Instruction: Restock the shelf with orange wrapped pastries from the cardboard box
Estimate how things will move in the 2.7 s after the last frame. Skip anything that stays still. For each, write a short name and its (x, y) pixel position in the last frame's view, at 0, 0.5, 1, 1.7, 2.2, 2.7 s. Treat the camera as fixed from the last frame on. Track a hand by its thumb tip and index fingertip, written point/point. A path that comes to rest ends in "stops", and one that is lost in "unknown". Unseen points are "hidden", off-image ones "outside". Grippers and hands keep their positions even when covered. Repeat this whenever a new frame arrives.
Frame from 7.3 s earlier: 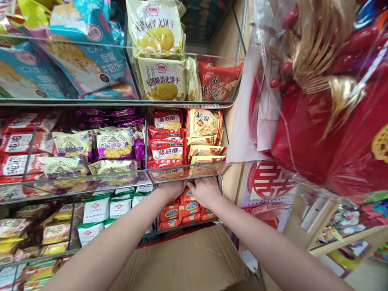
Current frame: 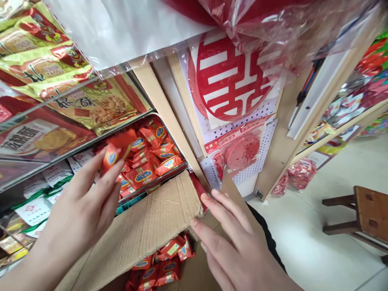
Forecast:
orange wrapped pastry: (118, 150) (146, 255) (157, 256) (157, 261) (154, 260) (113, 282)
orange wrapped pastry: hidden hidden (128, 143) (114, 155) (100, 168) (129, 194)
left hand: (117, 195)/(122, 162) (118, 236)/(128, 206) (137, 151)/(122, 135) (131, 146)/(121, 145) (109, 181)/(75, 164) (139, 210)/(128, 184)
right hand: (211, 239)/(195, 224) (179, 250)/(166, 249) (187, 253)/(179, 240) (187, 257)/(179, 244) (184, 255)/(176, 242) (148, 262)/(146, 256)

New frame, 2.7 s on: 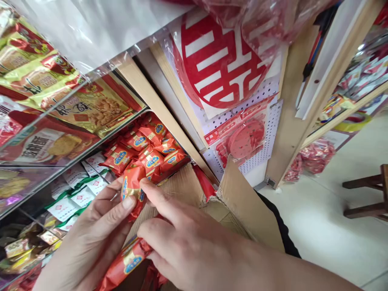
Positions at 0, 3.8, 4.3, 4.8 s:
orange wrapped pastry: (126, 263) (146, 236) (142, 231) (142, 231)
right hand: (156, 247)/(154, 242) (165, 233)/(161, 230) (159, 230)/(159, 227) (160, 229)/(160, 226)

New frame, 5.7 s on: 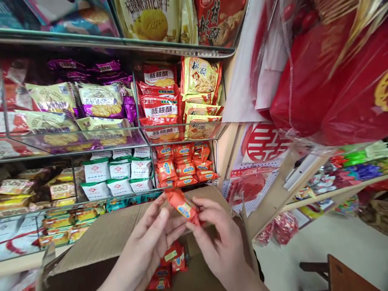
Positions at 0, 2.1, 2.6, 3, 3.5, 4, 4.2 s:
left hand: (172, 210)/(173, 200) (202, 131)/(207, 133) (203, 143)/(202, 143) (196, 147)/(196, 144) (143, 206)/(150, 186) (126, 217)/(133, 206) (126, 217)/(133, 205)
right hand: (196, 222)/(194, 221) (208, 213)/(204, 214) (208, 211)/(203, 213) (208, 212)/(202, 214) (193, 173)/(186, 170) (177, 152)/(178, 148) (175, 154)/(178, 148)

